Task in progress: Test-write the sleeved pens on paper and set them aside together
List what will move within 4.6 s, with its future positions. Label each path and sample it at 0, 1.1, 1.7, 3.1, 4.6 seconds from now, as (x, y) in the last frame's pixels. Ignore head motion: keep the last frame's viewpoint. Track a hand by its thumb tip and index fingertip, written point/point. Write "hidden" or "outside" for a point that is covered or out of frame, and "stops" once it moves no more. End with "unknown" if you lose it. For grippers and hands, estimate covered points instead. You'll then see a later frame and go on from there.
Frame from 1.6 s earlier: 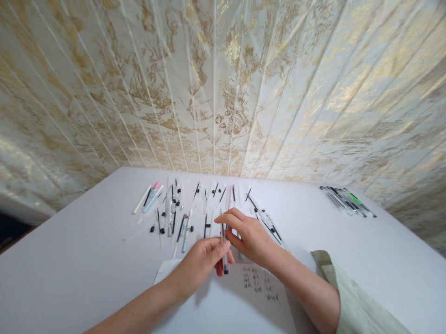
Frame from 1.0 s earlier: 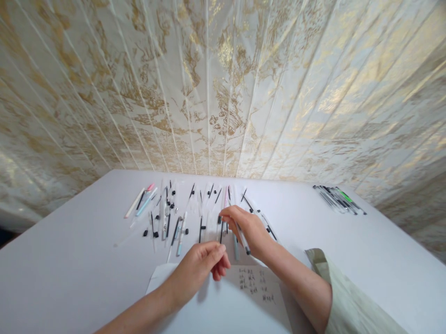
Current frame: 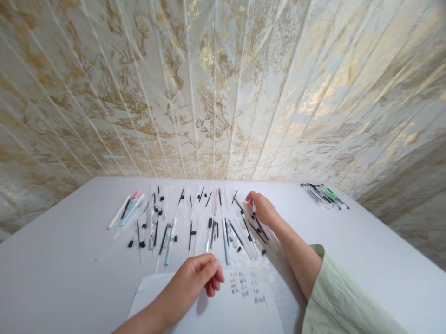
clear pen with black end: (254, 207) (247, 209) (245, 205) (251, 238) (291, 307)
small clear pen cap: hidden (226, 285) (224, 285) (218, 286) (212, 283)
left hand: (223, 258)/(221, 283) (235, 286)/(240, 302) (233, 286)/(239, 302) (230, 286)/(229, 300) (227, 281)/(226, 298)
right hand: (250, 203)/(247, 201) (243, 205)/(239, 207) (242, 204)/(239, 205) (236, 230)/(234, 232) (264, 281)/(245, 279)

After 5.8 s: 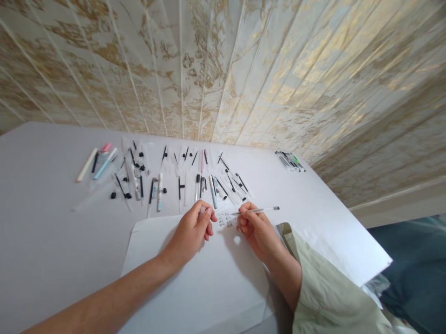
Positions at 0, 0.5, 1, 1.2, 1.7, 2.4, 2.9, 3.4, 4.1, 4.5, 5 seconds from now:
clear pen with black end: (256, 211) (254, 221) (248, 225) stops
right hand: (241, 208)/(244, 215) (231, 218)/(235, 220) (228, 222)/(232, 229) (226, 223)/(231, 230) (226, 225)/(230, 231) (226, 223)/(230, 229) stops

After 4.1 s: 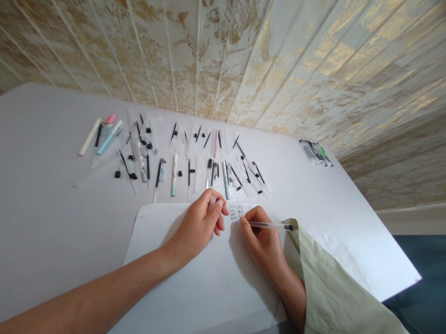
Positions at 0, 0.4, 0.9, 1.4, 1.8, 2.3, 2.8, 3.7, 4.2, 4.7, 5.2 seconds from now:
clear pen with black end: (266, 225) (266, 225) (265, 225) (267, 225) (278, 216) (275, 236) (274, 244) stops
right hand: (242, 218)/(246, 226) (242, 218)/(246, 226) (242, 220)/(247, 227) (245, 219)/(250, 228) (254, 211)/(254, 219) (255, 224)/(255, 227) (253, 230)/(255, 236) (253, 230)/(255, 237) (253, 229)/(256, 237) (253, 230)/(256, 237) (255, 230)/(260, 237)

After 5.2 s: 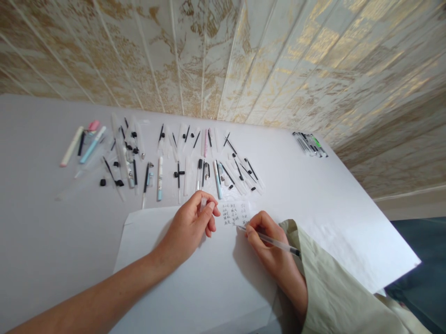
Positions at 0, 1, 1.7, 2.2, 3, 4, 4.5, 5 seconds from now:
clear pen with black end: (269, 240) (281, 223) (286, 215) (265, 203) (267, 204) (266, 207) (264, 210) (263, 211)
left hand: (215, 202)/(216, 209) (216, 203)/(219, 208) (220, 206)/(223, 206) (218, 201)/(221, 202) (217, 201)/(216, 204) (222, 206)/(218, 206) stops
right hand: (248, 228)/(252, 235) (259, 211)/(261, 220) (263, 204)/(260, 209) (250, 196)/(250, 201) (251, 199)/(247, 200) (250, 205)/(245, 203) (248, 207)/(243, 207) (247, 210)/(241, 209)

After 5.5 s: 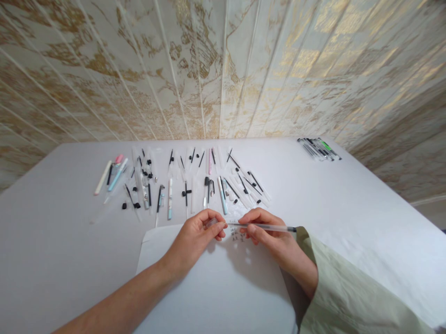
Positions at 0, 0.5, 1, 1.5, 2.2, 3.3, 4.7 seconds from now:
clear pen with black end: (263, 226) (262, 227) (259, 224) (260, 222) (257, 221) (268, 213) (255, 221)
small clear pen cap: (213, 223) (212, 223) (211, 220) (214, 225) (214, 226) (218, 224) (224, 225)
right hand: (247, 225)/(242, 225) (246, 224)/(241, 224) (246, 221)/(240, 222) (248, 217)/(243, 222) (246, 217)/(241, 224) (265, 205)/(262, 212) (253, 212)/(254, 222)

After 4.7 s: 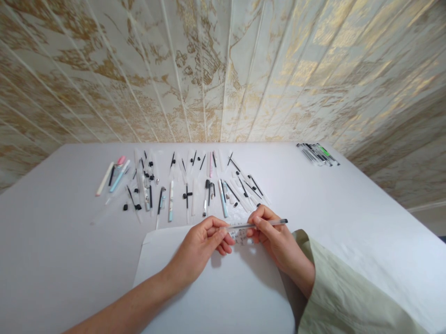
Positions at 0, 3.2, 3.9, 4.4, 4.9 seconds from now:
clear pen with black end: (255, 225) (313, 158) (316, 159) hidden hidden
right hand: (253, 215)/(254, 226) (310, 163)/(314, 163) (314, 162)/(319, 160) (341, 152)/(339, 153) unknown

